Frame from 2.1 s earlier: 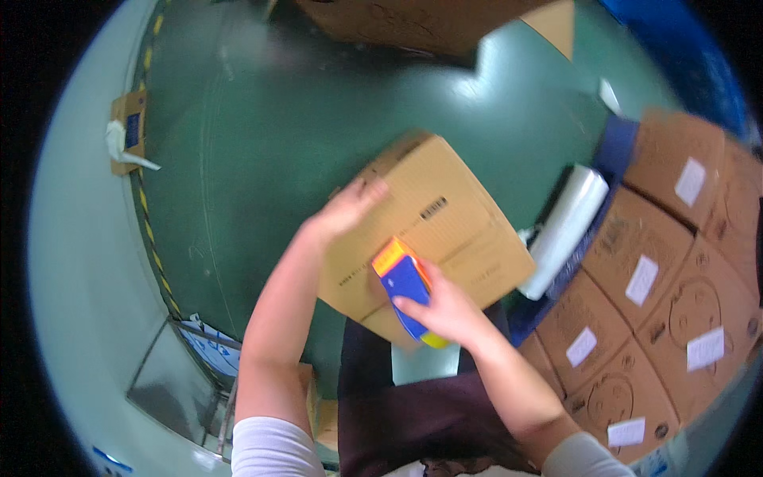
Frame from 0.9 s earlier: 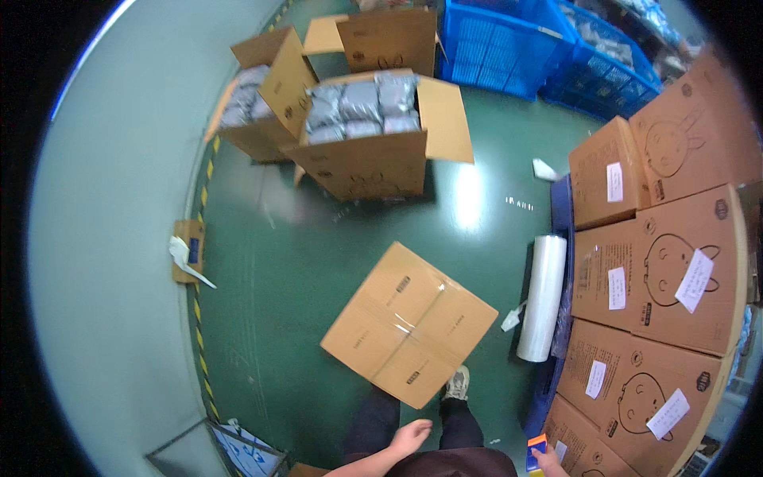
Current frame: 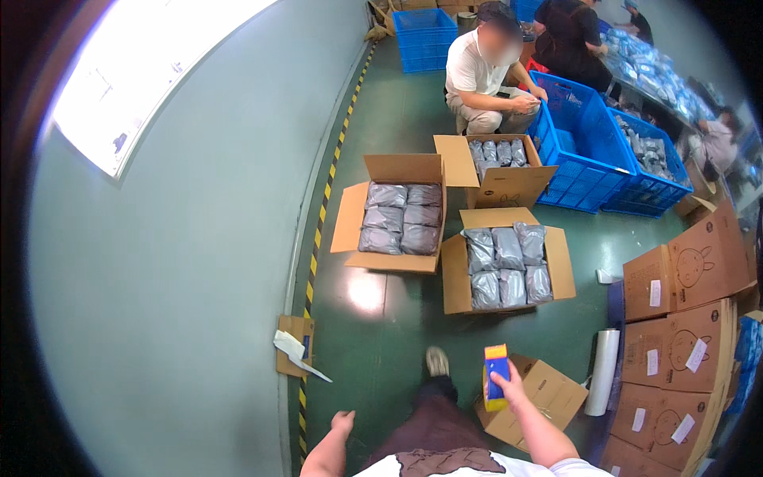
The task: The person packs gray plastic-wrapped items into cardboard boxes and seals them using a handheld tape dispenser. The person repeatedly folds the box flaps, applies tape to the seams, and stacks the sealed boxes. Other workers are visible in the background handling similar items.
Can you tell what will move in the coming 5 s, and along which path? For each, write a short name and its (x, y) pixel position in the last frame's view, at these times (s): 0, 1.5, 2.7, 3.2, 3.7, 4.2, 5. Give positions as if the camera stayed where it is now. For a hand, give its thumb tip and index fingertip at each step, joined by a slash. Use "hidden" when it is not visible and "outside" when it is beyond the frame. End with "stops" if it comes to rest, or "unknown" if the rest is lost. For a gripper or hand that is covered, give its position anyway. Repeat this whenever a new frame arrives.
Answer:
blue and orange tape dispenser: (496, 376) (405, 247) (481, 254) (420, 238) (446, 225) (439, 212) (394, 217)
cardboard box with rabbit print: (399, 219) (400, 228) (404, 235) (408, 221) (409, 219) (408, 221) (413, 214)
left hand: (354, 412)/(349, 415) (356, 197)/(379, 213) (385, 201)/(386, 192) (384, 226)/(403, 214) (382, 226)/(402, 220) (387, 225)/(412, 218) (401, 209)/(397, 216)
right hand: (492, 375)/(502, 359) (398, 234)/(413, 255) (469, 245)/(490, 263) (402, 232)/(428, 232) (440, 218)/(459, 223) (425, 216)/(447, 211) (388, 216)/(405, 214)

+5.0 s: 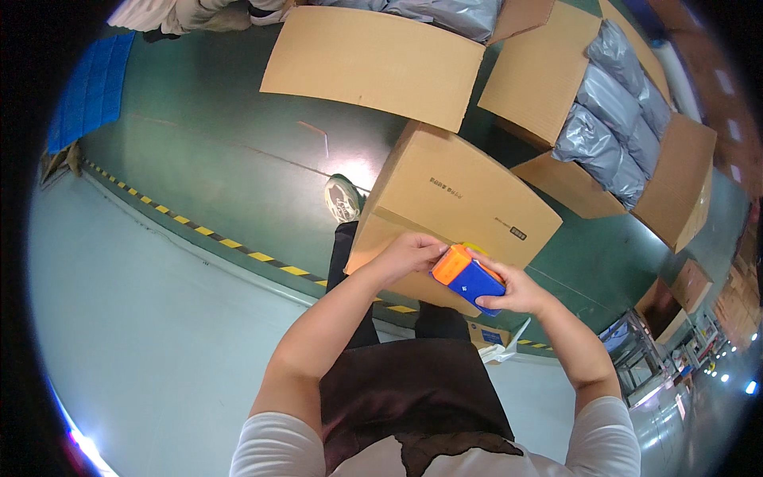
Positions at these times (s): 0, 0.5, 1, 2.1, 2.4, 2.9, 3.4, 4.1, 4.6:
blue and orange tape dispenser: (470, 278) (457, 269) (451, 264) (520, 278) (539, 345) (483, 315) (492, 227) (381, 338) (405, 334)
cardboard box with rabbit print: (453, 215) (453, 215) (457, 215) (468, 223) (473, 221) (473, 221) (461, 227) (467, 231) (438, 202)
left hand: (443, 245)/(450, 253) (352, 188)/(351, 191) (391, 207)/(379, 195) (481, 295)/(495, 272) (492, 288)/(486, 279) (483, 242)/(480, 243) (455, 132)/(454, 119) (425, 280)/(432, 282) (399, 279)/(399, 260)
right hand: (479, 303)/(470, 253) (457, 283)/(462, 239) (444, 270)/(454, 233) (507, 271)/(524, 260) (539, 350)/(551, 332) (484, 334)/(491, 298) (497, 229)/(502, 209) (379, 342)/(395, 322) (405, 334)/(421, 334)

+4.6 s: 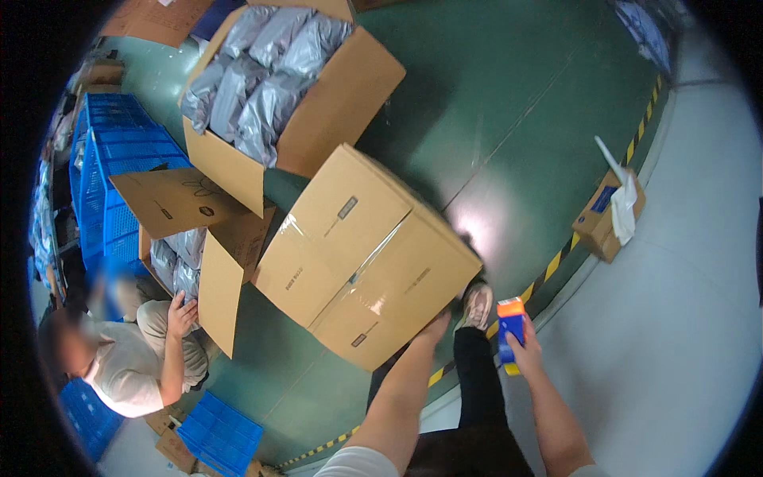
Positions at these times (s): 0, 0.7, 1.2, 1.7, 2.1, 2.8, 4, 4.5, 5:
blue and orange tape dispenser: (511, 334) (612, 213) outside outside (193, 105) (219, 25) (219, 67) outside (263, 13)
cardboard box with rabbit print: (272, 89) (272, 89) (272, 89) (272, 89) (277, 85) (325, 83) (283, 67) (296, 68) (296, 83)
left hand: (447, 312)/(435, 301) (383, 383)/(383, 387) (414, 140)/(415, 157) (408, 72)/(410, 102) (268, 88)/(253, 131) (379, 122)/(411, 122) outside (282, 45)/(264, 80) (288, 177)/(296, 204)
right hand: (509, 335)/(528, 312) (607, 231)/(609, 176) outside outside (214, 102)/(181, 114) (224, 28)/(208, 26) (247, 53)/(214, 76) outside (285, 26)/(250, 14)

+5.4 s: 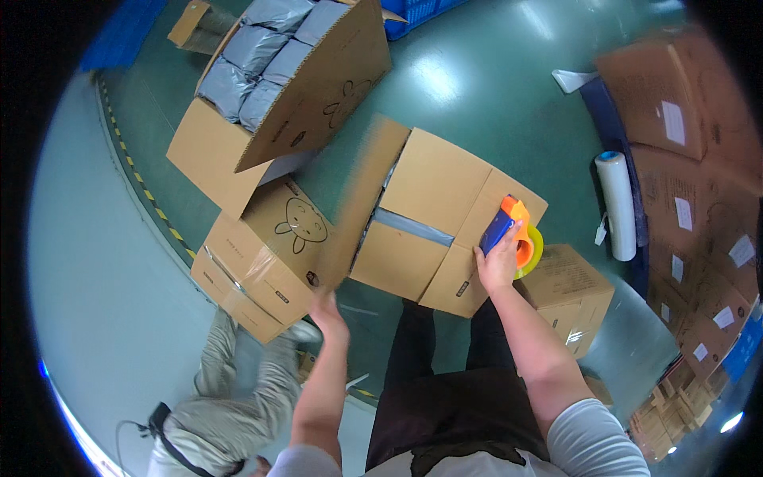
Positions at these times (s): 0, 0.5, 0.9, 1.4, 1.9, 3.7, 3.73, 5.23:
blue and orange tape dispenser: (510, 236) (514, 233) (356, 146) (396, 154) (472, 82) (470, 223) (469, 224) (485, 211)
cardboard box with rabbit print: (435, 223) (441, 219) (432, 236) (434, 232) (448, 189) (431, 180) stops
left hand: (303, 289)/(308, 273) (464, 268)/(427, 217) (466, 267)/(434, 216) (461, 275)/(427, 268) (451, 223)/(433, 194) (436, 227)/(441, 227) (407, 233)/(413, 234) (369, 239)/(367, 238)
right hand: (479, 250)/(523, 223) (485, 248)/(526, 221) (379, 166)/(338, 160) (394, 172)/(377, 159) (478, 92)/(469, 58) (485, 239)/(459, 202) (496, 236)/(472, 199) (495, 225)/(487, 190)

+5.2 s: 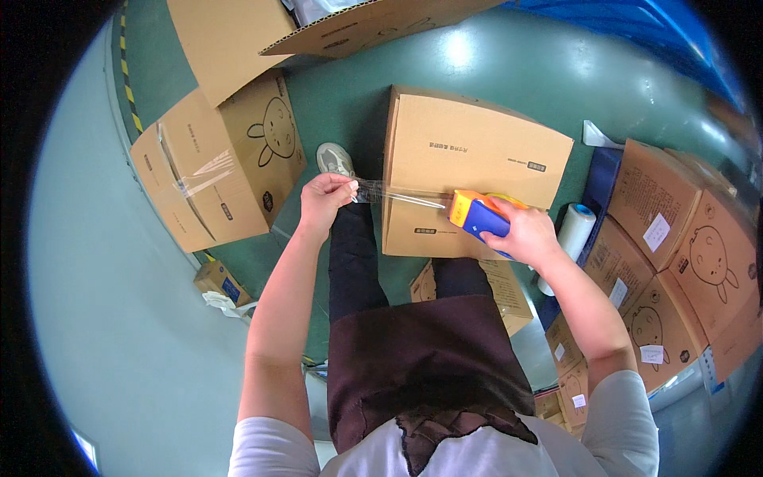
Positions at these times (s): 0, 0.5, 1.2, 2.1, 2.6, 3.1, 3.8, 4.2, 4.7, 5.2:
blue and orange tape dispenser: (485, 219) (478, 213) (499, 226) (556, 212) (527, 275) (479, 223) (469, 277) (427, 254) (361, 346) (349, 331)
cardboard box with rabbit print: (471, 176) (471, 170) (474, 180) (468, 171) (532, 192) (472, 183) (496, 199) (465, 164) (469, 184) (469, 184)
left hand: (353, 185)/(350, 182) (353, 178)/(328, 179) (428, 228)/(413, 166) (517, 235)/(513, 201) (536, 233)/(525, 239) (457, 77)/(449, 55) (496, 167)/(526, 150) (396, 245)/(419, 241) (397, 251)/(401, 247) (293, 213)/(276, 182)
right hand: (489, 237)/(496, 201) (472, 229)/(486, 201) (496, 237)/(487, 197) (552, 218)/(567, 206) (532, 292)/(535, 257) (481, 231)/(489, 211) (464, 291)/(475, 260) (431, 243)/(435, 244) (358, 333)/(369, 332) (343, 333)/(345, 326)

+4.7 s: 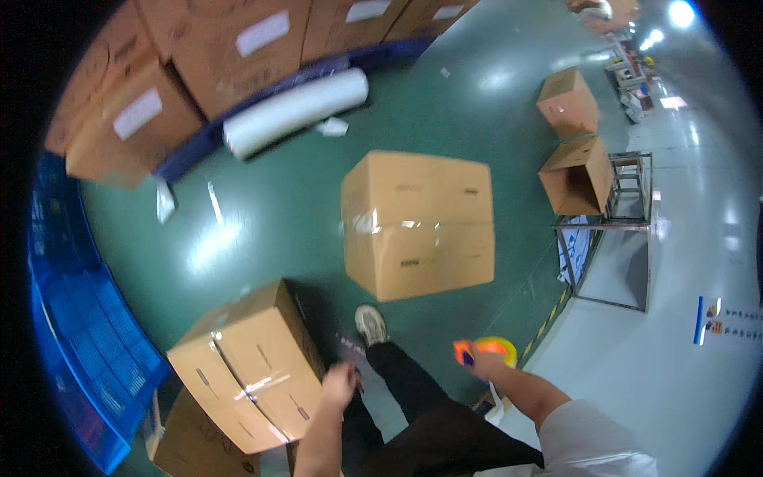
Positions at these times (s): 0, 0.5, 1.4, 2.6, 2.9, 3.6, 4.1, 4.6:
blue and orange tape dispenser: (485, 354) (478, 354) (343, 384) outside outside outside outside outside
cardboard box with rabbit print: (191, 439) (191, 439) (191, 439) (191, 439) (191, 439) (191, 439) (202, 453) (198, 459)
left hand: (355, 375)/(351, 371) outside outside outside outside outside (150, 441)/(140, 431) (167, 454)/(161, 445)
right hand: (465, 367)/(470, 344) (476, 366)/(476, 354) (360, 395)/(334, 374) outside outside outside outside outside

